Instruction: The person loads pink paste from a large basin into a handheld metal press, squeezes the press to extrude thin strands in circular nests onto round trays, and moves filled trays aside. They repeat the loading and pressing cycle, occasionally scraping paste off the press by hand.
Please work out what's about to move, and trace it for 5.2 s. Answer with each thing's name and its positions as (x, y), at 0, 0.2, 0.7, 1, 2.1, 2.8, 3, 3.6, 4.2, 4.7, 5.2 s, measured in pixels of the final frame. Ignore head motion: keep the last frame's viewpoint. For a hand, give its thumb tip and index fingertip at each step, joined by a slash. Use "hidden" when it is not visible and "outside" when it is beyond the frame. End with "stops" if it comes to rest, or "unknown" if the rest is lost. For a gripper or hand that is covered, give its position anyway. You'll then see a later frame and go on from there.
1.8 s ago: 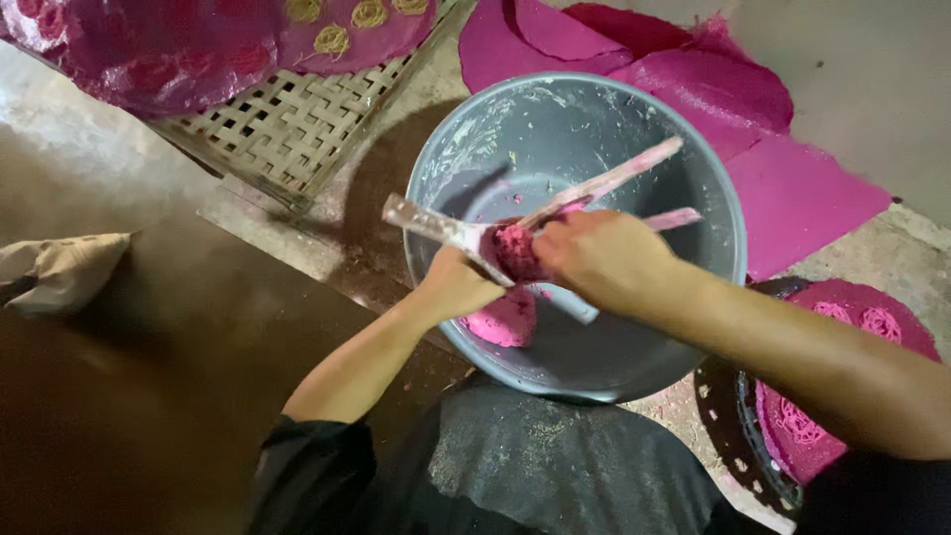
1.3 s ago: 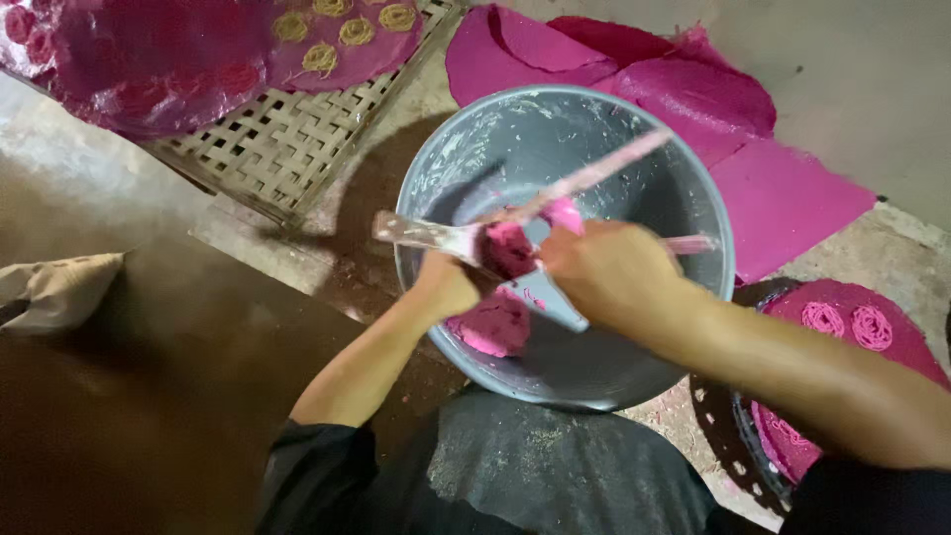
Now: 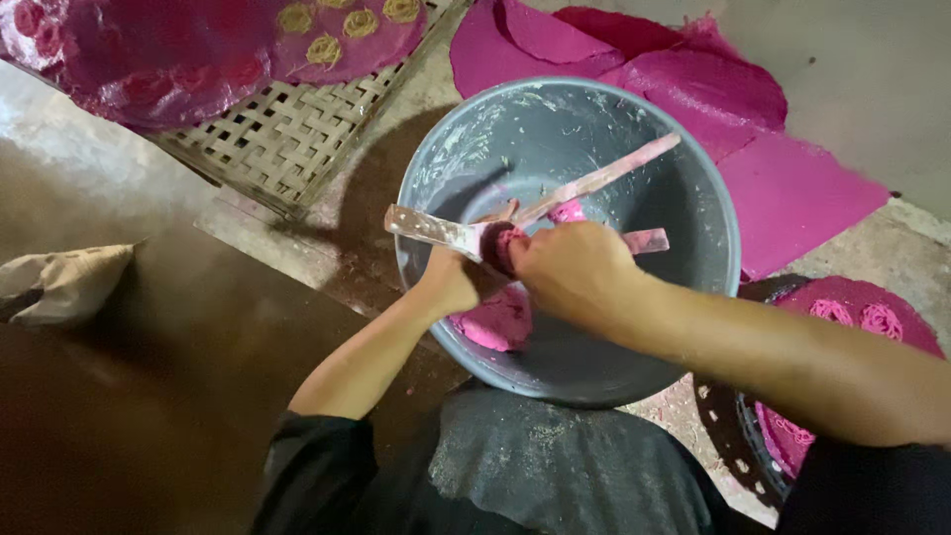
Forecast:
handheld lever press: (496, 245) (472, 237) (491, 247) (470, 233) (450, 196) (501, 273) (509, 284) (529, 292) outside (936, 483) (901, 456)
wooden spatula stick: (587, 245) (632, 234) (608, 238) (631, 214) (522, 258) (522, 324) stops
left hand: (515, 277)/(517, 207) (498, 268)/(498, 219) (507, 273)/(516, 219) (488, 257)/(487, 211) (463, 206)/(435, 148) (527, 313)/(534, 283) (516, 319)/(517, 278) (506, 299)/(525, 254) (665, 382)/(655, 334) (815, 333)/(827, 310) (830, 337)/(854, 322)
right hand: (545, 266)/(545, 254) (582, 256)/(578, 244) (543, 259)/(557, 243) (599, 241)/(583, 230) (528, 270)/(515, 246) (648, 229)/(654, 130) (569, 309)/(592, 246) (606, 413)/(560, 341) outside/(948, 483) outside/(883, 508) outside/(878, 511)

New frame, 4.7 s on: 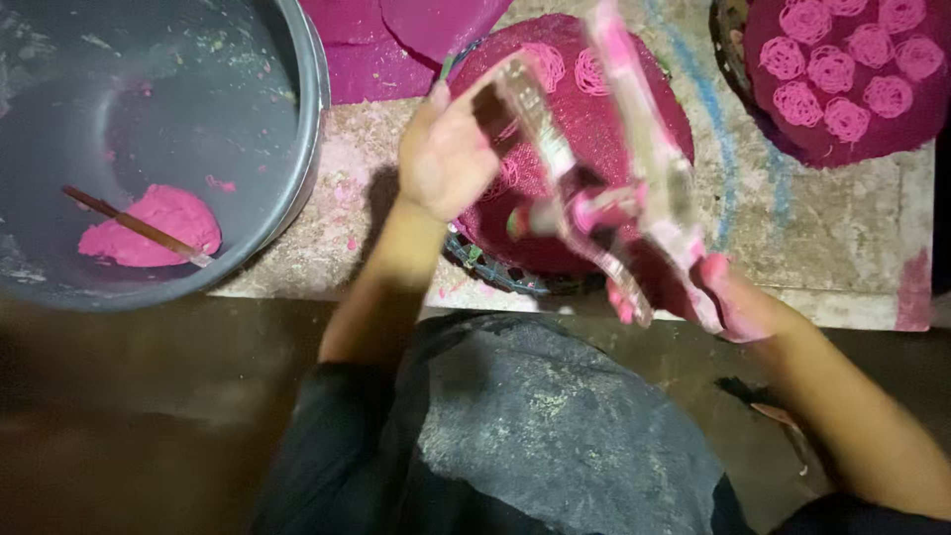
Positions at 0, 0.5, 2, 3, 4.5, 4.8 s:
handheld lever press: (624, 211) (606, 197) (599, 166) (613, 141) (675, 109) (688, 151)
left hand: (449, 101)/(497, 67) (479, 98)/(505, 69) (515, 180)/(529, 168) (488, 23)/(517, 44) (514, 165)/(534, 136) (542, 122)/(572, 83)
right hand: (707, 265)/(619, 256) (673, 225)/(643, 258) (658, 196)/(629, 218) (664, 161)/(658, 223) (727, 150)/(683, 170) (741, 194)/(686, 226)

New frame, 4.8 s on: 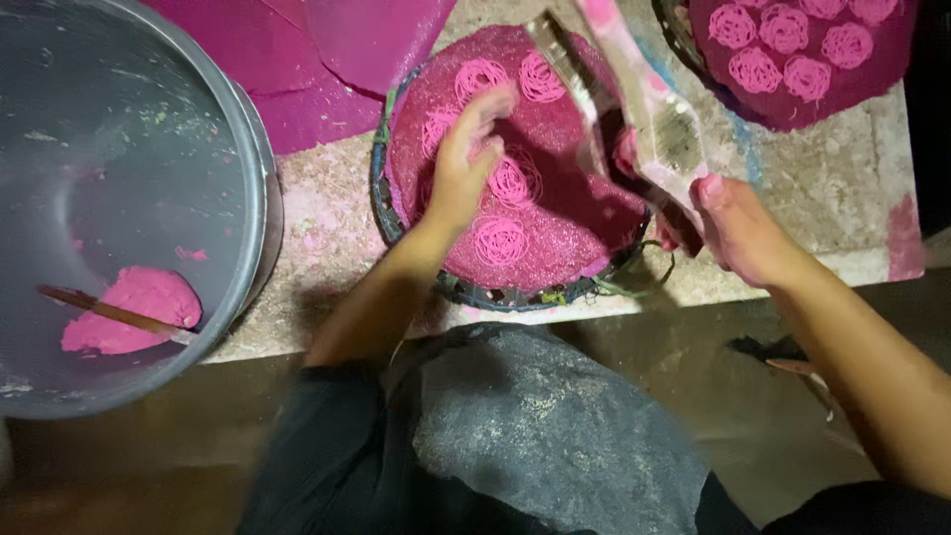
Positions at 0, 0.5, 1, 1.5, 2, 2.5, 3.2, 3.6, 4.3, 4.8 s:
handheld lever press: (648, 143) (601, 187) (598, 183) (614, 163) (655, 138) (589, 93) (602, 95) (615, 69) (664, 49) (466, 74)
left hand: (496, 141)/(518, 97) (467, 76)/(504, 110) (456, 67)/(495, 108) (510, 91)/(556, 100) (525, 169)/(527, 158) outside/(495, 20) (476, 5)/(509, 32) (520, 27)/(568, 69) outside unknown
right hand: (706, 181)/(659, 216) (657, 217)/(650, 255) (651, 208)/(647, 246) (669, 191)/(668, 226) (701, 172)/(684, 212) (637, 115)/(633, 146) (647, 107)/(648, 129) (658, 92)/(664, 128) (677, 146)/(629, 127) (509, 160)/(474, 164)

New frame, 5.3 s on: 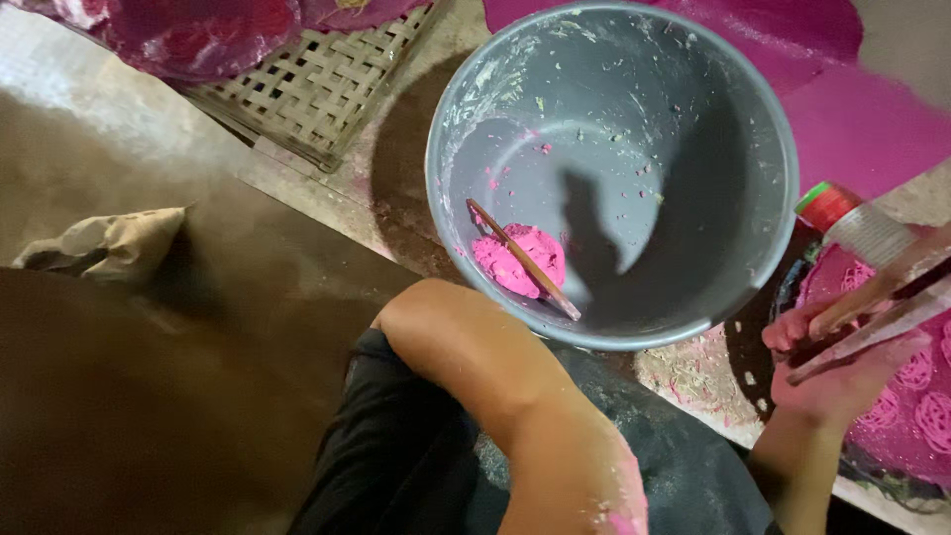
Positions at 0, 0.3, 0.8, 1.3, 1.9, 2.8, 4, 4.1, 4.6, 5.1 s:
handheld lever press: (906, 290) (896, 272) (549, 312) (509, 213) (496, 174) (489, 147) (493, 170) (502, 175) (540, 206) (512, 181)
wooden spatula stick: (523, 259) (523, 259) (523, 259) (529, 265) (534, 273) (600, 229) (607, 278) (645, 254) (642, 212) (626, 203)
left hand: outside (740, 422)/(867, 232) (560, 324)/(591, 301) (476, 208)/(493, 189) (508, 199)/(497, 151) (503, 188)/(521, 174) (512, 179)/(505, 147) (532, 189)/(514, 130) (553, 228)/(550, 157) (521, 190)/(512, 129)
right hand: (921, 361)/(824, 342) (879, 347)/(819, 329) (628, 319)/(636, 280) (689, 268)/(696, 247) (538, 289)/(541, 276) (626, 246)/(592, 230) (626, 298)/(594, 280) (665, 276)/(637, 263) (609, 237)/(599, 219) (619, 228)/(611, 204)

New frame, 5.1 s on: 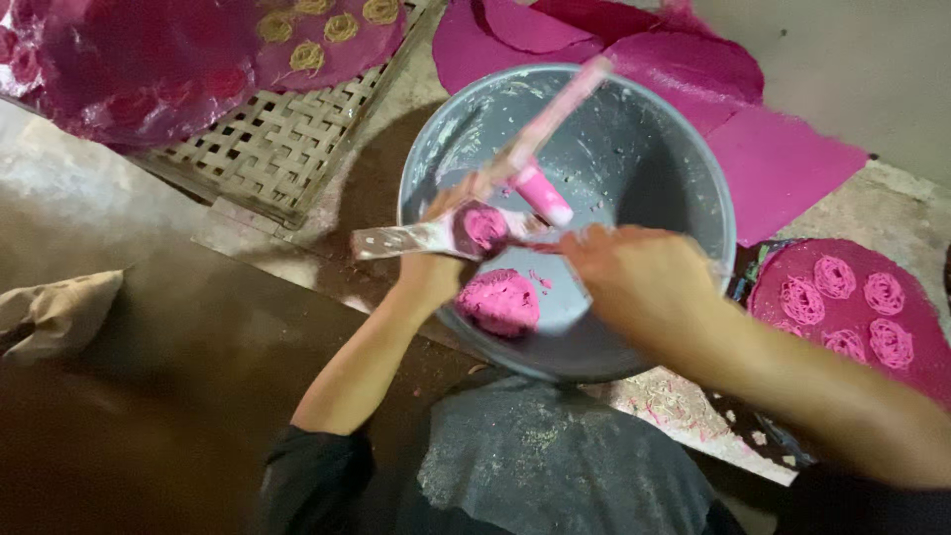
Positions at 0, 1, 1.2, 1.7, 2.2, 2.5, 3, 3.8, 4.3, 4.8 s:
handheld lever press: (480, 227) (453, 213) (384, 162) (580, 265) (817, 351) (925, 385) outside outside outside outside
wooden spatula stick: (594, 250) (574, 230) (531, 282) (521, 281) (511, 280) stops
left hand: (489, 235)/(475, 179) (459, 219)/(447, 182) (418, 195)/(422, 185) (556, 302)/(573, 245) (664, 333)/(662, 289) (788, 398)/(796, 335) outside (894, 274)/(913, 289) (919, 268)/(940, 284) (851, 315)/(848, 319)
right hand: (588, 270)/(578, 248) (578, 260)/(566, 240) (552, 299)/(518, 274) (804, 233)/(770, 152) (720, 350)/(795, 346) (924, 429)/outside outside/(946, 503) outside outside outside

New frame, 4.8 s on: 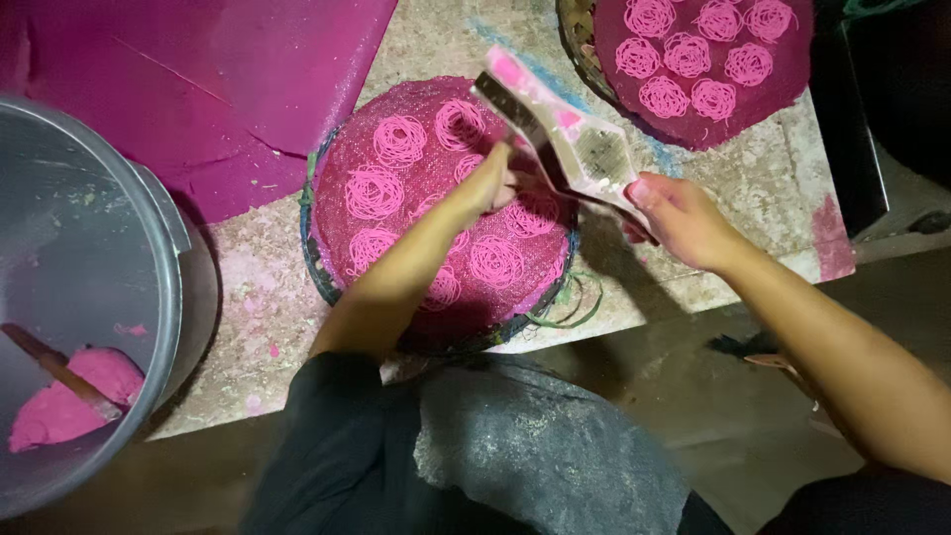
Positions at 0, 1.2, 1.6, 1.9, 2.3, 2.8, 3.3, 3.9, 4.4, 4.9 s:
handheld lever press: (582, 155) (591, 208) (664, 212) (664, 225) (655, 257) (655, 257) (655, 257) (655, 257) (655, 257) (651, 241)
round pink mesh sheet with paste nests: (443, 208) (443, 208) (443, 208) (443, 208) (443, 208) (417, 218) (412, 214) (650, 164) (733, 161) (750, 158)
left hand: (509, 137)/(526, 134) (484, 68)/(547, 53) (307, 191)/(296, 170) (329, 255)/(316, 239) (335, 237)/(320, 227) (306, 225)/(304, 215) (302, 221)/(283, 202) (528, 125)/(524, 97) (644, 130)/(632, 110) (381, 139)/(373, 120)
right hand: (640, 185)/(628, 214) (666, 240)/(618, 270) (685, 263)/(672, 260) (661, 260)/(711, 252) (602, 192)/(622, 165) (538, 168)/(547, 153) (501, 154)/(518, 148) (773, 125)/(783, 128) (838, 161)/(857, 152) (637, 286)/(673, 232)

